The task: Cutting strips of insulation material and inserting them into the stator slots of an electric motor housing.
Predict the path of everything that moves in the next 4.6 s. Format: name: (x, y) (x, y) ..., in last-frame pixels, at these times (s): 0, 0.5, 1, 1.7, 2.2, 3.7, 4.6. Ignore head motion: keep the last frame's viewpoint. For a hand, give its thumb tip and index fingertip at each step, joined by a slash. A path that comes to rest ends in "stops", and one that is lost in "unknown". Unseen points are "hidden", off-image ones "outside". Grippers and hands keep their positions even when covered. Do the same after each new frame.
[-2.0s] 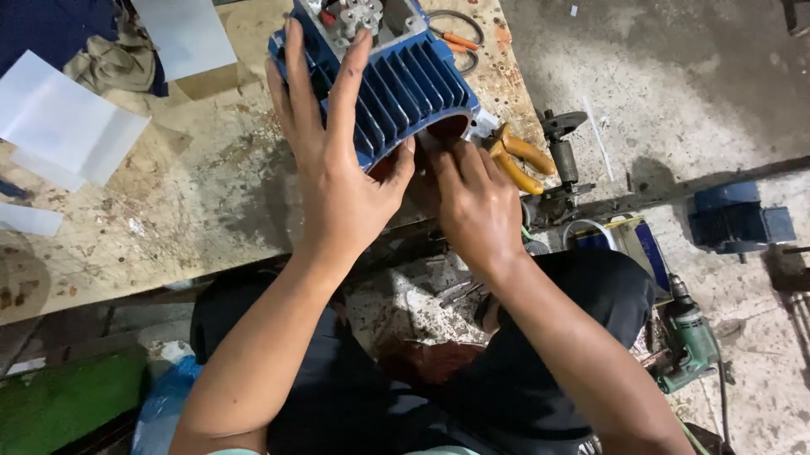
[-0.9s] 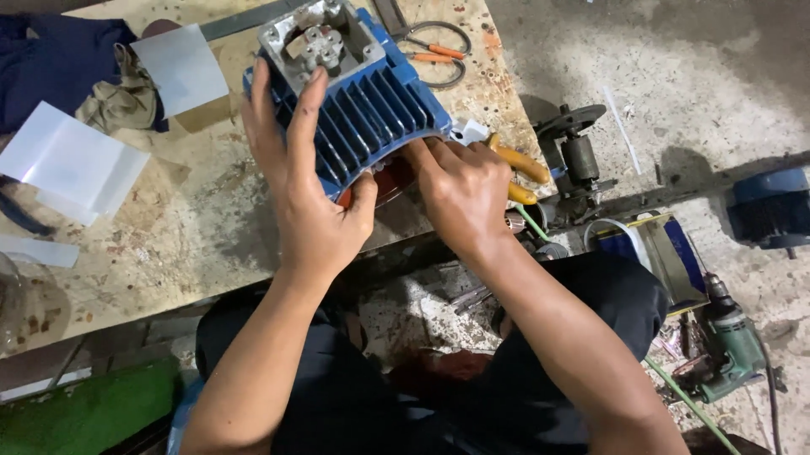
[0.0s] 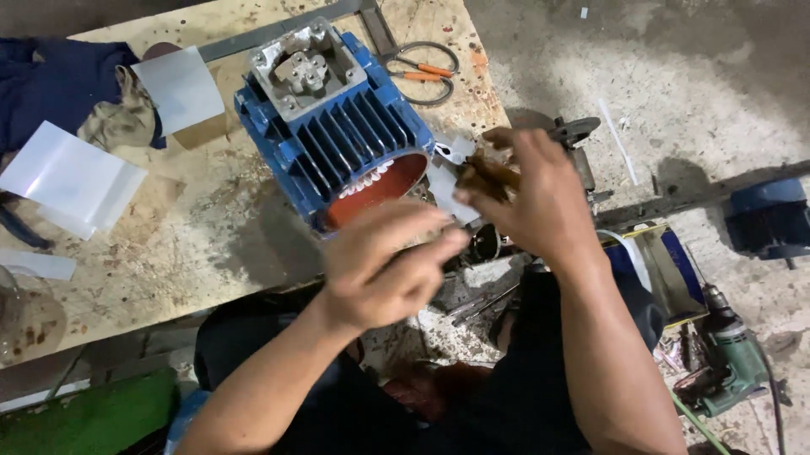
yellow-handled long-nose pliers: (481, 172) (506, 135) (481, 142) (519, 129) (534, 140) (548, 207) (537, 218)
small white insulation strip: hidden hidden hidden (472, 163) (478, 157) (467, 201) (471, 205)
left hand: (450, 238)/(457, 237) (462, 219)/(466, 195) (464, 218)/(465, 201) (461, 203)/(471, 177) (471, 187)/(486, 161) (462, 201)/(470, 183) (469, 193)/(470, 189)
right hand: (460, 201)/(495, 142) (505, 140)/(509, 105) (479, 166)/(485, 121) (485, 161)/(493, 127) (489, 158)/(513, 115) (478, 195)/(504, 224) (477, 201)/(485, 203)

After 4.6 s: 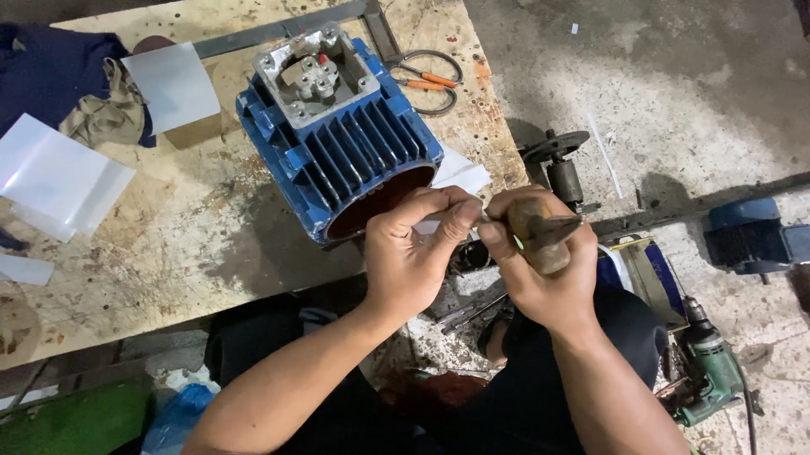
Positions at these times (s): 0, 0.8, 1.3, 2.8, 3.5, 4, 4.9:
yellow-handled long-nose pliers: (539, 233) (526, 219) (504, 241) (513, 237) (530, 223) (551, 189) (561, 207)
small white insulation strip: (478, 220) (458, 213) (452, 213) (469, 239) (466, 201) (487, 211) (473, 198)
left hand: (478, 208)/(479, 203) (459, 201)/(464, 196) (466, 207)/(467, 193) (476, 233)/(489, 223) (470, 204)/(470, 184) (488, 219)/(478, 191) (472, 202)/(470, 186)
right hand: (485, 215)/(493, 218) (468, 232)/(486, 248) (480, 263)/(475, 260) (488, 246)/(491, 228) (491, 222)/(486, 222) (497, 187)/(516, 178) (501, 196)/(535, 221)

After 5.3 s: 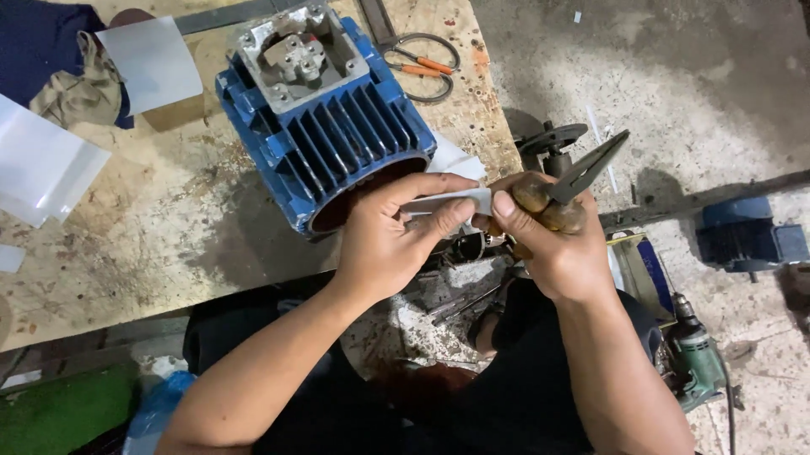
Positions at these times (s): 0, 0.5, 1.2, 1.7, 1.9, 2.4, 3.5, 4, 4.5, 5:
yellow-handled long-nose pliers: (554, 197) (536, 222) (518, 225) (499, 238) (503, 238) (499, 227) (483, 232) (490, 225) (500, 183) (474, 170)
small white insulation strip: (456, 201) (447, 204) (453, 200) (440, 209) (437, 211) (433, 214) (416, 208) (424, 212) (421, 190) (442, 209)
left hand: (474, 201)/(473, 179) (463, 201)/(468, 185) (452, 195)/(457, 192) (457, 199)/(457, 209) (447, 200)/(451, 204) (437, 196)/(443, 210) (445, 203)/(443, 186) (457, 206)/(457, 192) (428, 191)/(437, 167) (440, 209)/(458, 182)
right hand: (491, 186)/(478, 194) (473, 198)/(503, 234) (467, 208)/(470, 198) (463, 212)/(463, 203) (459, 209)/(464, 216) (445, 217)/(472, 239) (465, 251)/(457, 217) (454, 225)/(463, 198) (481, 220)/(506, 158) (454, 219)/(448, 217)

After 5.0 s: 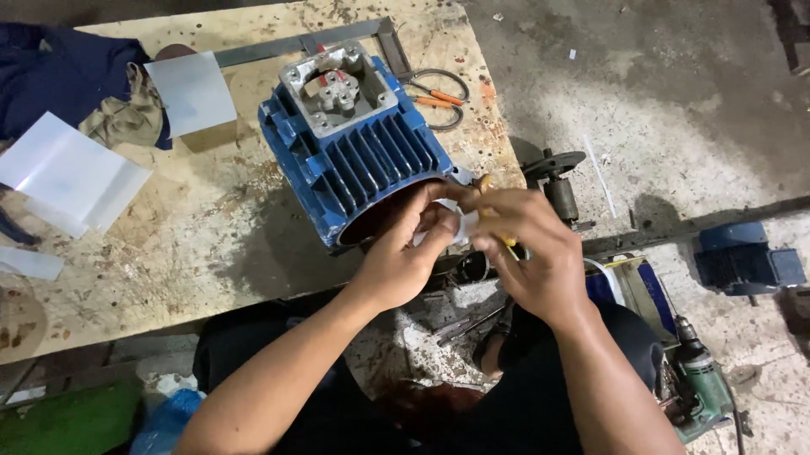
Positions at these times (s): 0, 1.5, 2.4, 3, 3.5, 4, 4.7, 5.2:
small white insulation strip: (456, 225) (486, 224) (483, 213) (479, 218) (492, 232) (475, 231) (469, 231) (434, 226)
left hand: (453, 225)/(469, 201) (473, 224)/(487, 211) (475, 228)/(480, 201) (480, 227)/(483, 209) (475, 233)/(490, 221) (481, 224)/(476, 204) (468, 233)/(466, 217) (353, 216)/(367, 219)
right hand: (466, 234)/(461, 232) (493, 210)/(484, 197) (499, 210)/(514, 185) (476, 211)/(486, 199) (493, 211)/(481, 205) (483, 204)/(495, 196) (459, 245)/(472, 216) (427, 237)/(439, 228)

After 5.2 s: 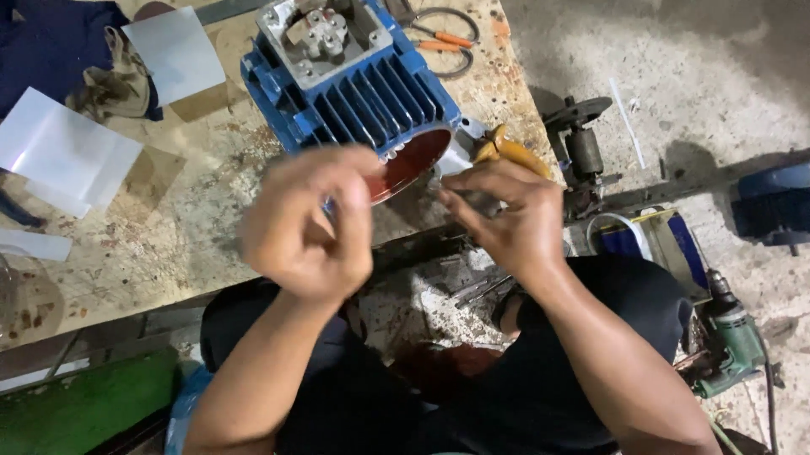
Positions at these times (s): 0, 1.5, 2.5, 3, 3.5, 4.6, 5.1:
blue finned motor housing: (351, 96) (373, 88) (373, 98) (364, 107) (359, 98) stops
left hand: (347, 176)/(363, 179) (357, 140)/(377, 77) (360, 142)/(376, 83) (300, 132)/(316, 85) (398, 153)/(404, 100) (328, 128)/(349, 73) (341, 133)/(365, 86)
right hand: (436, 197)/(449, 186) (363, 178)/(366, 177) (361, 195)/(373, 211) (352, 195)/(353, 196) (371, 178)/(386, 204) (351, 187)/(356, 190) (348, 182)/(355, 180)

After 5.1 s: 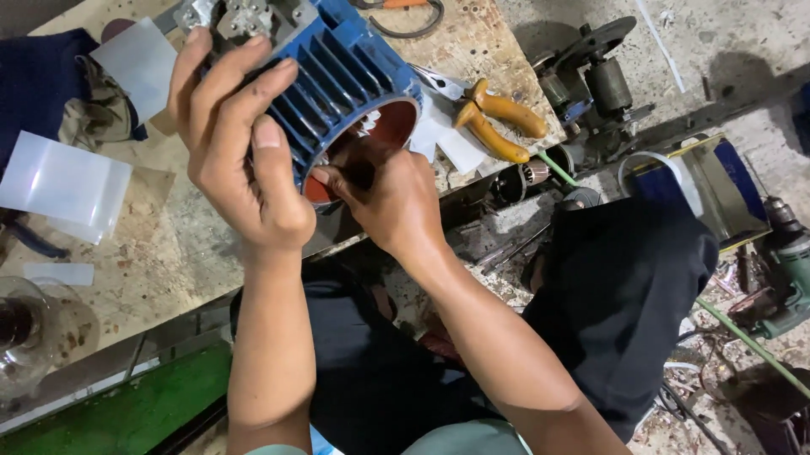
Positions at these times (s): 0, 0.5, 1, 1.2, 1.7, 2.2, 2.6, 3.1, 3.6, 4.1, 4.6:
blue finned motor housing: (316, 82) (293, 87) (301, 89) (303, 85) (301, 92) (301, 85) (331, 110) stops
yellow-handled long-nose pliers: (486, 111) (486, 111) (486, 111) (486, 111) (486, 111) (486, 111) (486, 111) (484, 102) (503, 91) (451, 300) (375, 312)
left hand: (261, 132)/(292, 71) (116, 17)/outside outside outside outside outside outside (509, 181)/(500, 181) (493, 167)/(513, 164) (504, 166)/(519, 171) (486, 168)/(521, 173)
right hand: (319, 173)/(329, 169) (322, 161)/(336, 135) (339, 164)/(332, 141) (318, 169)/(323, 138) (328, 167)/(333, 144) (329, 168)/(327, 140) (375, 158)/(380, 151) (499, 133)/(489, 78) (493, 96)/(481, 67) (443, 326)/(432, 286) (377, 332)/(342, 318)

